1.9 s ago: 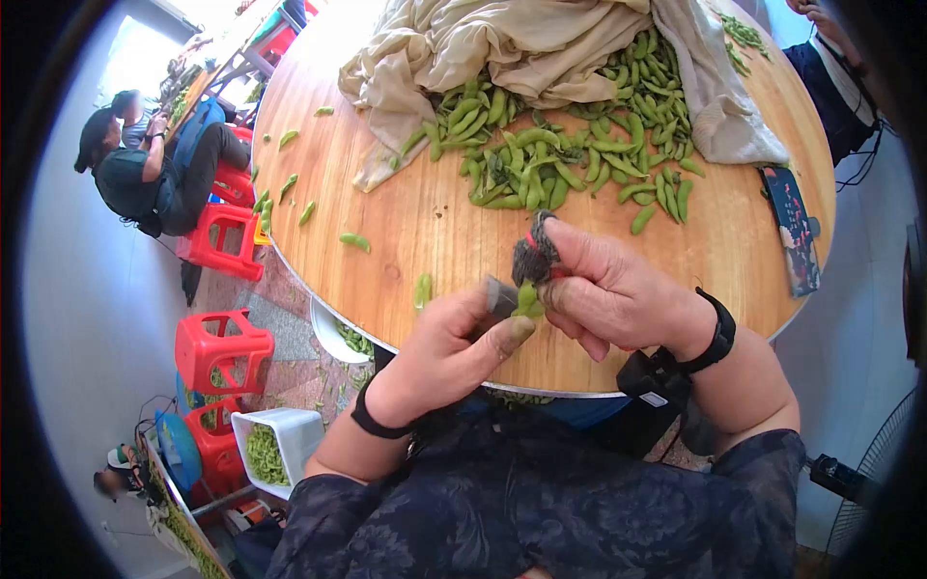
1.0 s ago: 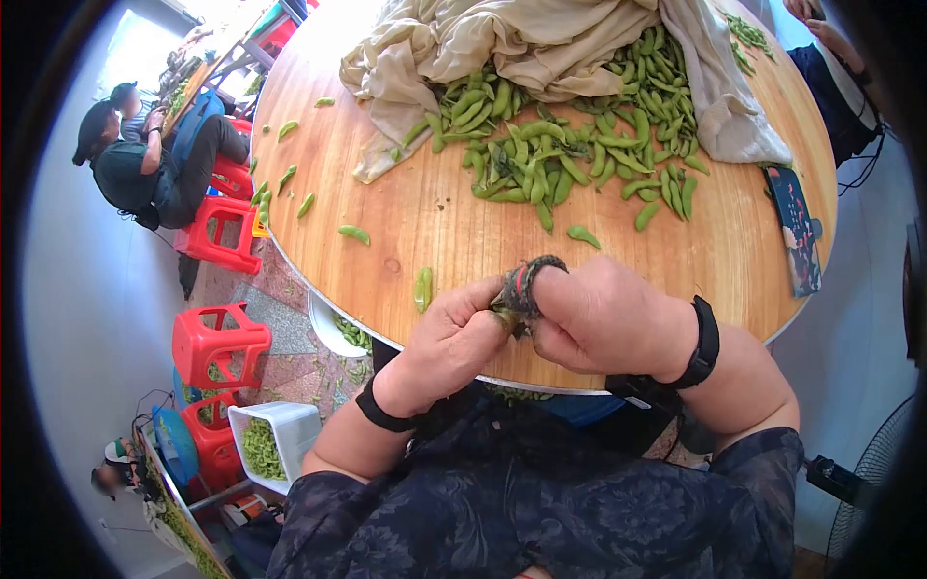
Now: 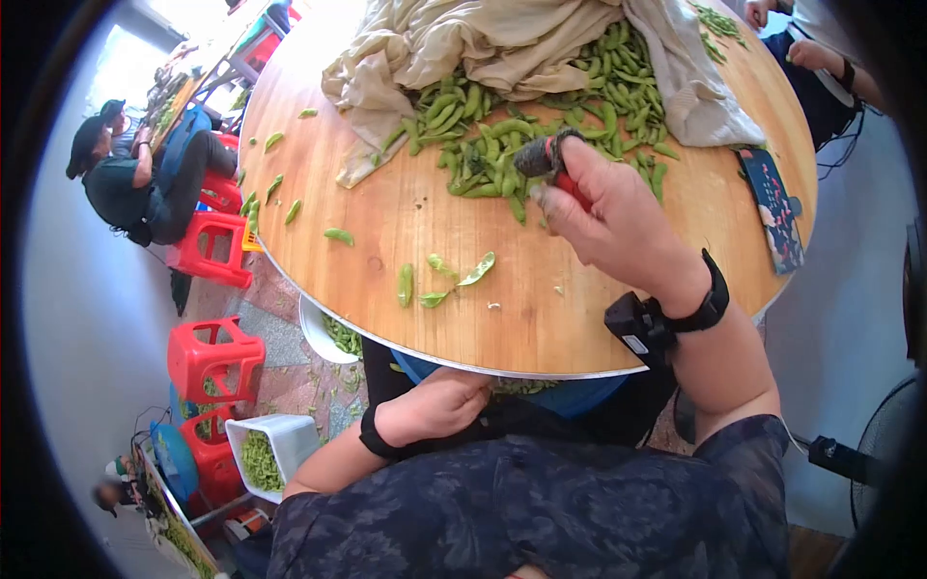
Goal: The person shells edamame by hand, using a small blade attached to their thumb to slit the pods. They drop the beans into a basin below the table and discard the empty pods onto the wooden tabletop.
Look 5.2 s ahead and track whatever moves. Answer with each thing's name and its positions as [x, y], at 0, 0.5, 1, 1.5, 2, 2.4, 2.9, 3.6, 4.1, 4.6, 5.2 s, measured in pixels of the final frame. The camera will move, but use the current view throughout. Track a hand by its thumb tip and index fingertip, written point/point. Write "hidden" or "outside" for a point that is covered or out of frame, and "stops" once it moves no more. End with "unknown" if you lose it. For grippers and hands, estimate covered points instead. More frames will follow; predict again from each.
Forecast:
red-handled blade tool wrapped in cloth: [555, 168] [605, 159] [536, 189] [573, 158] [572, 139] [588, 133] [564, 166] [563, 169] [567, 189] [570, 212] [580, 162]
empty edamame pod: [339, 236] [339, 236] [295, 212] [286, 210] stops
green edamame pod: hidden hidden hidden hidden [518, 135] [512, 128] [535, 173] [532, 176] [536, 200] [529, 191] [545, 169]
left hand: [480, 394]/[501, 379] [574, 420]/[582, 373] [326, 248]/[294, 210] [459, 177]/[481, 188] [516, 143]/[560, 161] [522, 156]/[539, 158] [531, 207]/[515, 203] [533, 186]/[521, 209] [532, 193]/[548, 226] [553, 195]/[575, 221] [511, 210]/[538, 193]
right hand: [547, 186]/[541, 172] [584, 129]/[573, 137] [543, 222]/[547, 199] [564, 174]/[573, 161] [557, 155]/[552, 129] [593, 132]/[564, 103] [567, 183]/[561, 183] [557, 186]/[562, 180] [554, 199]/[551, 199] [554, 195]/[546, 211] [564, 180]/[575, 171]

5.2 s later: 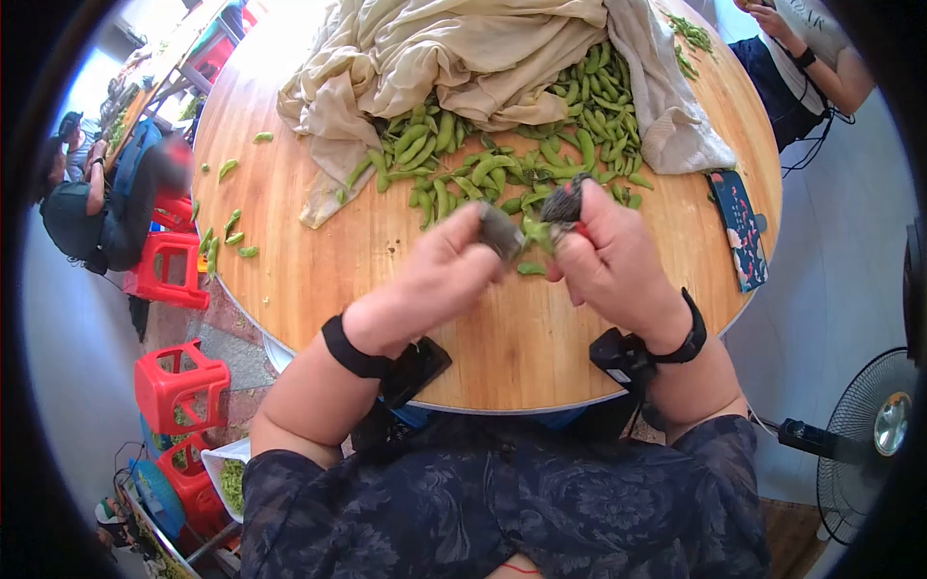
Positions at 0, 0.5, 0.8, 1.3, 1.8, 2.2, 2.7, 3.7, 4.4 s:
red-handled blade tool wrapped in cloth: [568, 217] [523, 217] [547, 222] [559, 227] [547, 234] [543, 228] [543, 238] [550, 205] [535, 208]
green edamame pod: [537, 233] [485, 338] stops
green edamame pod: hidden hidden [506, 217] [516, 223] [526, 244] [523, 246] [519, 265] [543, 270] hidden
left hand: [494, 262]/[521, 242] [463, 192]/[483, 199] [507, 227]/[516, 253] [510, 243]/[513, 248] [519, 257]/[518, 263] [513, 252]/[505, 254] [502, 285]/[517, 276] [507, 280]/[518, 267] [491, 315]/[537, 271]
right hand: [551, 237]/[563, 226] [536, 248]/[531, 230] [540, 249]/[535, 216] [552, 238]/[540, 231] [546, 252]/[530, 236] [544, 238]/[548, 229] [536, 259]/[543, 250] [553, 239]/[555, 212] [536, 255]/[542, 224]

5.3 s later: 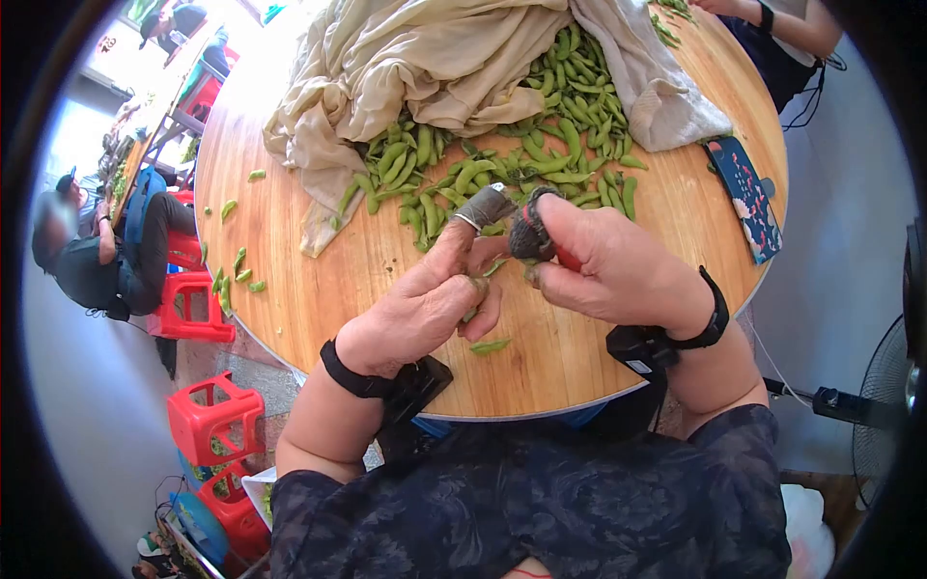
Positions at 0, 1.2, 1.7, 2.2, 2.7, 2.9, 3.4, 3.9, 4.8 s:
red-handled blade tool wrapped in cloth: [547, 243] [552, 233] [545, 225] [531, 222] [528, 232] [529, 234] [520, 238] [523, 243] [481, 218]
green edamame pod: [530, 266] [497, 229] [492, 218] [495, 225] [502, 238] [506, 243] [498, 255] [496, 259] hidden
left hand: [472, 296]/[497, 197] [505, 247]/[528, 234] [498, 232]/[513, 209] [497, 249]/[491, 262] [495, 257]/[467, 269] [504, 261]/[492, 271] [505, 257]/[507, 281] [499, 265]/[523, 266] [383, 190]/[399, 186]
right hand: [544, 268]/[554, 244] [514, 222]/[498, 212] [514, 221]/[494, 207] [524, 239]/[519, 232] [528, 251]/[517, 232] [534, 247]/[495, 225] [517, 249]/[518, 247] [512, 262]/[521, 252] [497, 244]/[497, 230]

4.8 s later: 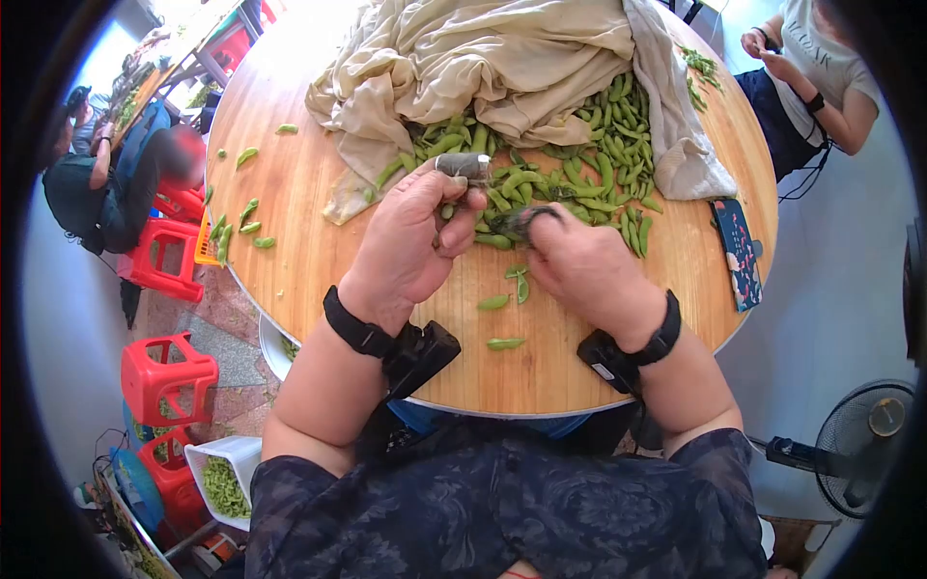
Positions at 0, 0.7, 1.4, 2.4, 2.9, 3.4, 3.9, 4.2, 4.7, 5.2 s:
red-handled blade tool wrapped in cloth: [527, 223] [594, 225] [576, 254] [585, 242] [610, 229] [583, 270] [572, 247] [583, 272] [595, 250] [574, 242]
green edamame pod: hidden [507, 195] [557, 264] [560, 249] [581, 242] [560, 262] [541, 266] [545, 255] [556, 242] hidden
left hand: [453, 172]/[471, 173] [526, 214]/[534, 233] [558, 285]/[549, 300] [552, 263]/[546, 294] [560, 263]/[533, 275] [551, 265]/[561, 288] [533, 270]/[553, 271] [568, 264]/[576, 285] [536, 255]/[549, 273] [531, 267]/[552, 267]
right hand: [535, 249]/[541, 236] [566, 237]/[572, 201] [574, 270]/[567, 270] [580, 254]/[558, 243] [594, 245]/[588, 247] [572, 258]/[569, 270] [559, 261]/[570, 249] [565, 255]/[562, 266] [575, 236]/[567, 251] [563, 256]/[571, 258]

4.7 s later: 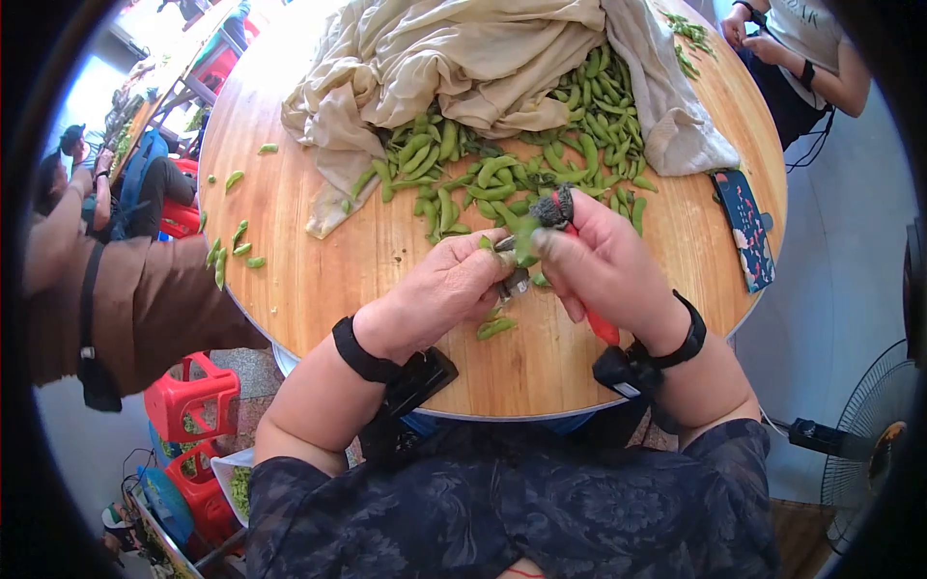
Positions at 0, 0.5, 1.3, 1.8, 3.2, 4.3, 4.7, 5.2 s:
red-handled blade tool wrapped in cloth: [568, 243] [548, 235] [560, 234] [556, 253] [478, 217] [549, 233] [554, 239] [542, 232]
green edamame pod: hidden [516, 235] [511, 222] [511, 257] hidden hidden hidden hidden
green edamame pod: hidden hidden hidden hidden hidden [519, 224] [534, 243] [524, 252]
left hand: [507, 253]/[524, 271] [506, 266]/[529, 264] [515, 241]/[532, 248] [530, 281]/[513, 285] [366, 160]/[388, 171] [511, 239]/[501, 250] [510, 240]/[524, 263] [521, 256]/[532, 275]
right hand: [543, 230]/[538, 247] [538, 252]/[547, 253] [540, 242]/[545, 250] [543, 261]/[549, 267] [480, 249]/[484, 229] [542, 239]/[525, 229] [549, 248]/[527, 237] [533, 254]/[535, 242]

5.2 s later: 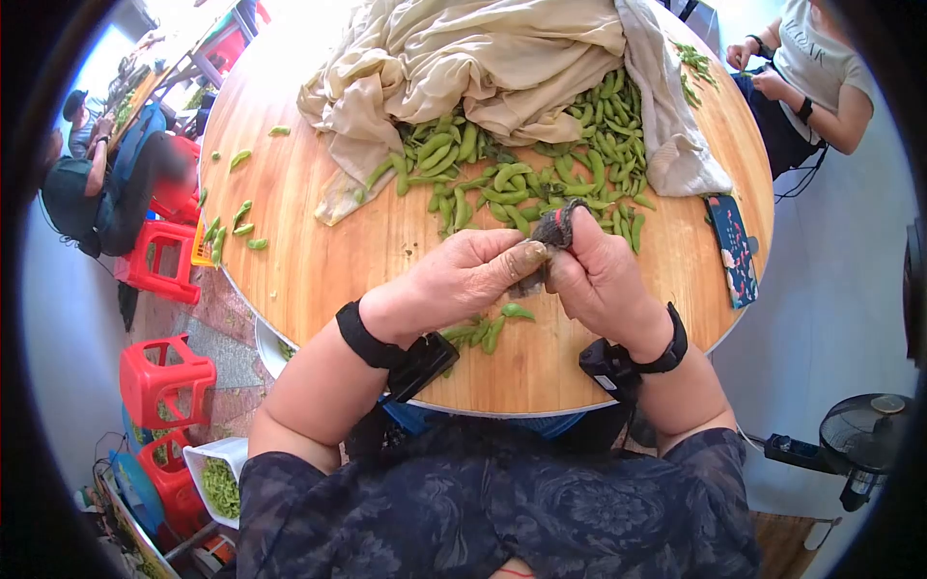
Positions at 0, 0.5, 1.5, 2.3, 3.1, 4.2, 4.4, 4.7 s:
red-handled blade tool wrapped in cloth: [559, 236] [546, 243] [523, 190] [562, 230] [572, 229] [577, 256] [588, 238] [540, 235]
green edamame pod: hidden hidden hidden [534, 214] [547, 232] [551, 241] [556, 230] [537, 259]
left hand: [543, 255]/[547, 275] [515, 265]/[542, 262] [429, 149]/[441, 159] [523, 237]/[510, 250] [526, 237]/[519, 261] [536, 253]/[544, 277] [538, 250]/[535, 274] [541, 263]/[537, 288]
right hand: [549, 256]/[551, 245] [541, 266]/[540, 241] [498, 191]/[506, 175] [558, 226]/[544, 223] [563, 224]/[550, 227] [555, 237]/[546, 239] [564, 223]/[557, 232] [539, 260]/[554, 249]

